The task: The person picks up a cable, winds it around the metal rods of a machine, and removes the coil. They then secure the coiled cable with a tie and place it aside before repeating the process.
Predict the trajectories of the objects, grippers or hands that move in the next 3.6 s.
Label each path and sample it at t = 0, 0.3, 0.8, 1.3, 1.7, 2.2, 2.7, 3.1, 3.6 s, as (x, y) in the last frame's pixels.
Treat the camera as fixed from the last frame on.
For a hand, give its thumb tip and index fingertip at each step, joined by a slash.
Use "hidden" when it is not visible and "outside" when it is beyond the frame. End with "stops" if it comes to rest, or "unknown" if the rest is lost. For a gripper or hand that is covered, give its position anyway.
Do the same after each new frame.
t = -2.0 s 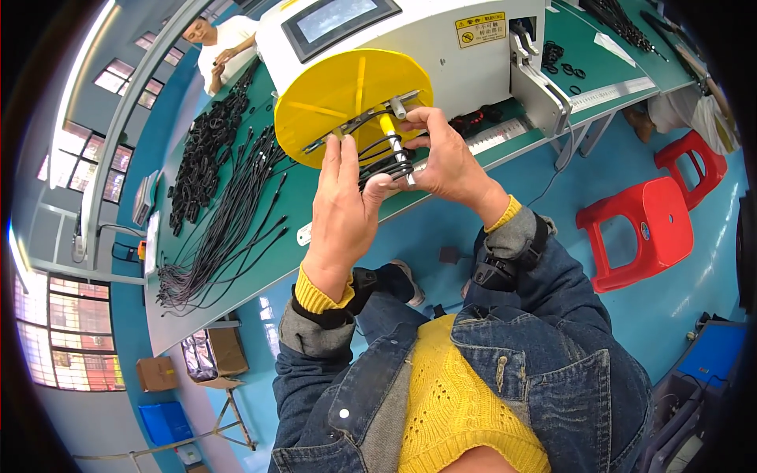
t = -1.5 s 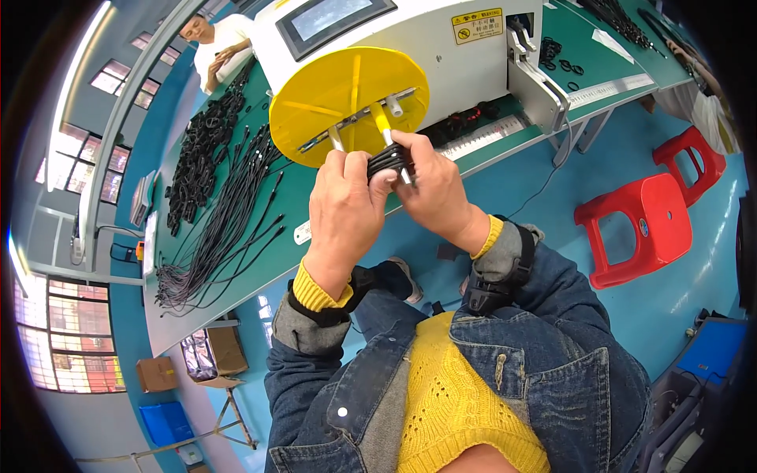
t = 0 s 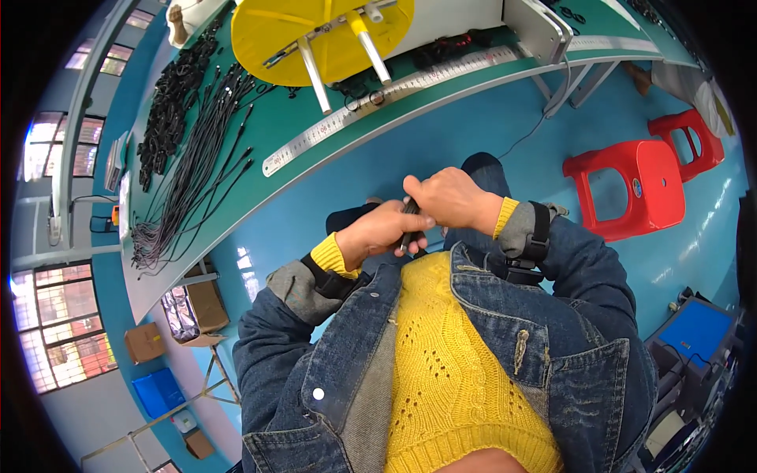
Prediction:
black cable: (410, 221) (401, 203) (359, 198) (351, 182) (352, 183) (350, 181) (390, 196) (378, 195) (390, 202)
small black cable tie: hidden (379, 94) (378, 99) (375, 181) (386, 171) (385, 192) hidden hidden hidden
left hand: (432, 223)/(433, 228) (424, 232)/(418, 228) (378, 197)/(384, 196) (368, 177)/(373, 177) (373, 179)/(375, 181) (373, 179)/(372, 179) (406, 218)/(404, 206) (386, 196)/(401, 193) (383, 169)/(406, 197)
right hand: (419, 203)/(423, 190) (399, 207)/(398, 194) (389, 129)/(386, 113) (375, 171)/(382, 183) (389, 171)/(390, 176) (398, 182)/(386, 184) (394, 198)/(376, 177) (403, 194)/(398, 170) (401, 183)/(405, 172)

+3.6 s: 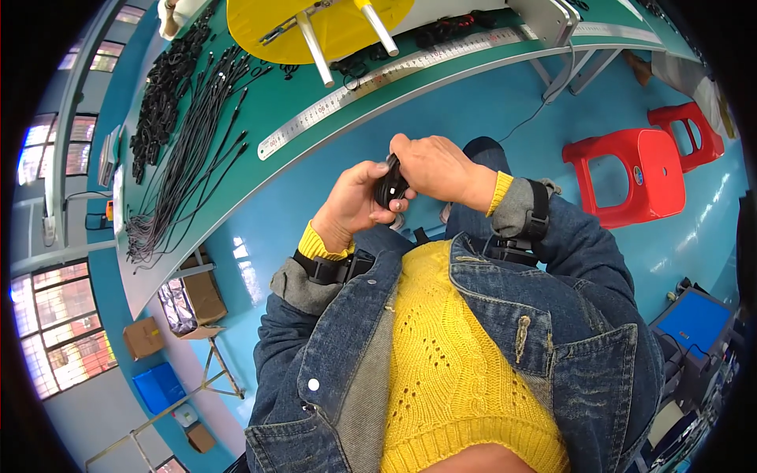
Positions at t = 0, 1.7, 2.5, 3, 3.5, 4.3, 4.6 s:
black cable: (390, 184) (164, 119) hidden hidden hidden hidden hidden
black cable: hidden (211, 190) (208, 196) (157, 220) (341, 120) (292, 31) (293, 31)
left hand: (383, 151)/(408, 180) (168, 168)/(172, 167) (203, 178)/(200, 180) (208, 172)/(207, 167) (298, 143)/(296, 132) (298, 49)/(294, 43) (290, 67)/(282, 56)
right hand: (401, 165)/(406, 153) (411, 217)/(422, 220) (414, 210)/(422, 213) (404, 184)/(397, 161) (460, 121)/(450, 88) (410, 63)/(427, 72) (444, 142)/(454, 146)

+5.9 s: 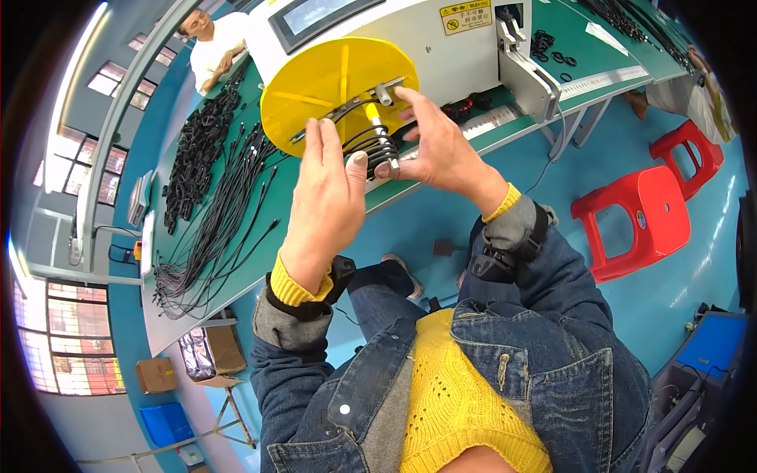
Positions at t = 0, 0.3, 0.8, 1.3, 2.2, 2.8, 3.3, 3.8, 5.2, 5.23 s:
black cable: (370, 147) (369, 145) (387, 169) (418, 264) (425, 281) (416, 274) (417, 280) (372, 247) (405, 255) (405, 257)
small black cable tie: hidden hidden hidden hidden hidden hidden (369, 171) (373, 174) (413, 246) (413, 246)
left hand: (355, 156)/(322, 124) (360, 153)/(339, 126) (388, 182)/(370, 181) (422, 244)/(435, 251) (441, 279)/(441, 288) (434, 291)/(434, 298) (431, 295)/(423, 300) (389, 245)/(390, 249) (417, 267)/(411, 249) (418, 269)/(413, 251)
right hand: (378, 163)/(400, 94) (372, 174)/(387, 100) (387, 181)/(403, 159) (422, 248)/(426, 238) (428, 267)/(426, 256) (421, 265)/(419, 261) (425, 276)/(415, 260) (373, 181)/(376, 176) (414, 251)/(413, 241) (410, 252)/(410, 239)

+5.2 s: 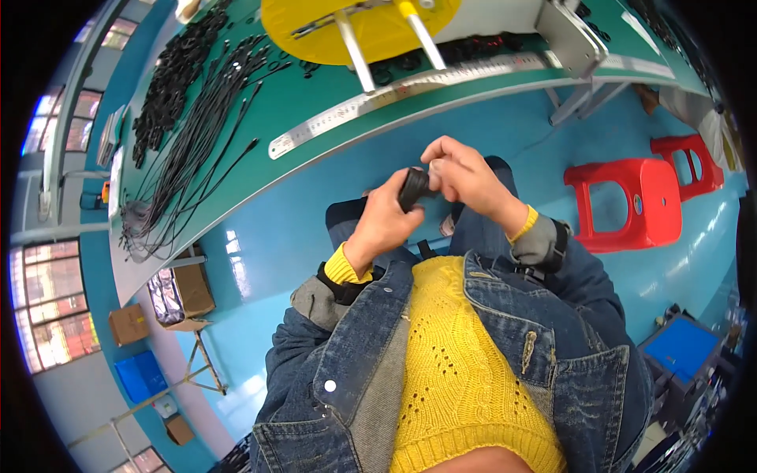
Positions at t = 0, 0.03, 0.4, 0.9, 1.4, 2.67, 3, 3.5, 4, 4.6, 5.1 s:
black cable: hidden hidden (208, 182) (208, 182) (203, 185) (155, 247) (243, 274) (384, 152) (368, 9) (353, 11) (405, 14)
left hand: (424, 205)/(419, 184) (425, 208)/(420, 187) (433, 219)/(422, 216) (168, 168)/(156, 177) (204, 163)/(199, 164) (180, 250)/(188, 248) (236, 278)/(237, 273) (355, 174)/(358, 151) (356, 31)/(354, 26) (332, 55)/(334, 45) (350, 81)/(345, 59)
right hand: (428, 185)/(426, 174) (423, 185)/(423, 172) (398, 198)/(418, 187) (421, 223)/(433, 223) (422, 227)/(432, 224) (362, 203)/(368, 105) (369, 253)/(362, 244) (462, 131)/(453, 108) (432, 25)/(442, 25) (465, 154)/(472, 155) (461, 162)/(467, 164)

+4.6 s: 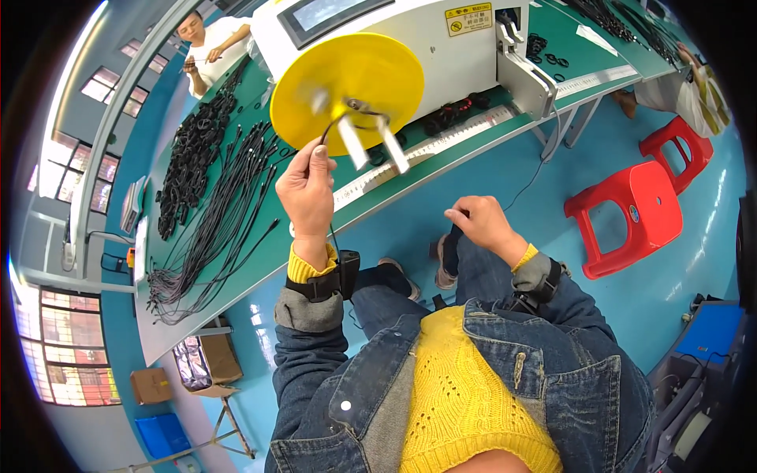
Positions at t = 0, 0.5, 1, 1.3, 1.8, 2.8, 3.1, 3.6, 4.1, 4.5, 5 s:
black cable: (328, 132) (362, 130) (376, 127) (374, 130) (380, 135) (410, 210) (407, 246) (422, 263) (405, 267) (376, 234) (357, 182)
left hand: (323, 152)/(324, 142) (340, 173)/(333, 154) (364, 140)/(361, 114) (359, 146)/(336, 119) (370, 147)/(353, 122) (412, 219)/(399, 219) (407, 225)/(429, 230) (441, 278)/(438, 281) (421, 279)/(421, 282) (390, 234)/(393, 238) (384, 177)/(376, 178)
right hand: (449, 214)/(457, 214) (448, 222)/(454, 222) (407, 165)/(416, 152) (388, 146)/(406, 92) (373, 158)/(387, 110) (415, 208)/(420, 196) (414, 232)/(416, 223) (426, 257)/(423, 245) (409, 265)/(404, 258) (372, 167)/(375, 158) (397, 185)/(399, 180)

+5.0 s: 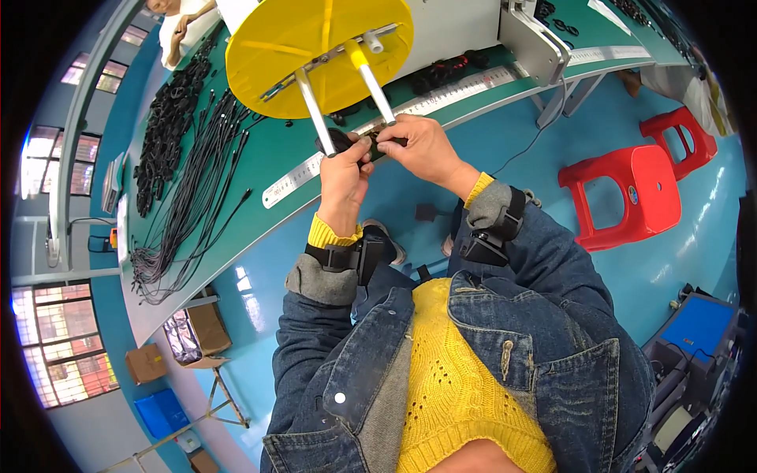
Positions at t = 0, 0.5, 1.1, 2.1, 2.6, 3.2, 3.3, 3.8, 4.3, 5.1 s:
black cable: (337, 143) (332, 140) (340, 129) (359, 197) (392, 221) (391, 231) (398, 231) (397, 236) (410, 266) hidden
black cable: (214, 241) (214, 241) (214, 241) (214, 241) (214, 241) (214, 241) (214, 241) (214, 241) (214, 241) (217, 225)
small black cable tie: (374, 144) (373, 132) (372, 127) (393, 198) (413, 189) (398, 213) hidden hidden hidden hidden
left hand: (367, 138)/(358, 138) (362, 134)/(351, 134) (365, 126)/(354, 125) (387, 198)/(383, 198) (413, 238)/(409, 234) (381, 204)/(406, 221) (383, 197)/(416, 223) (403, 237)/(416, 231) (413, 274)/(405, 273) (231, 214)/(229, 213)
right hand: (381, 146)/(384, 140) (383, 133)/(385, 131) (378, 129)/(379, 128) (398, 191)/(397, 201) (417, 203)/(408, 194) (409, 214)/(407, 192) (408, 214)/(404, 196) (407, 223)/(404, 208) (388, 253)/(405, 244) (413, 250)/(412, 242)

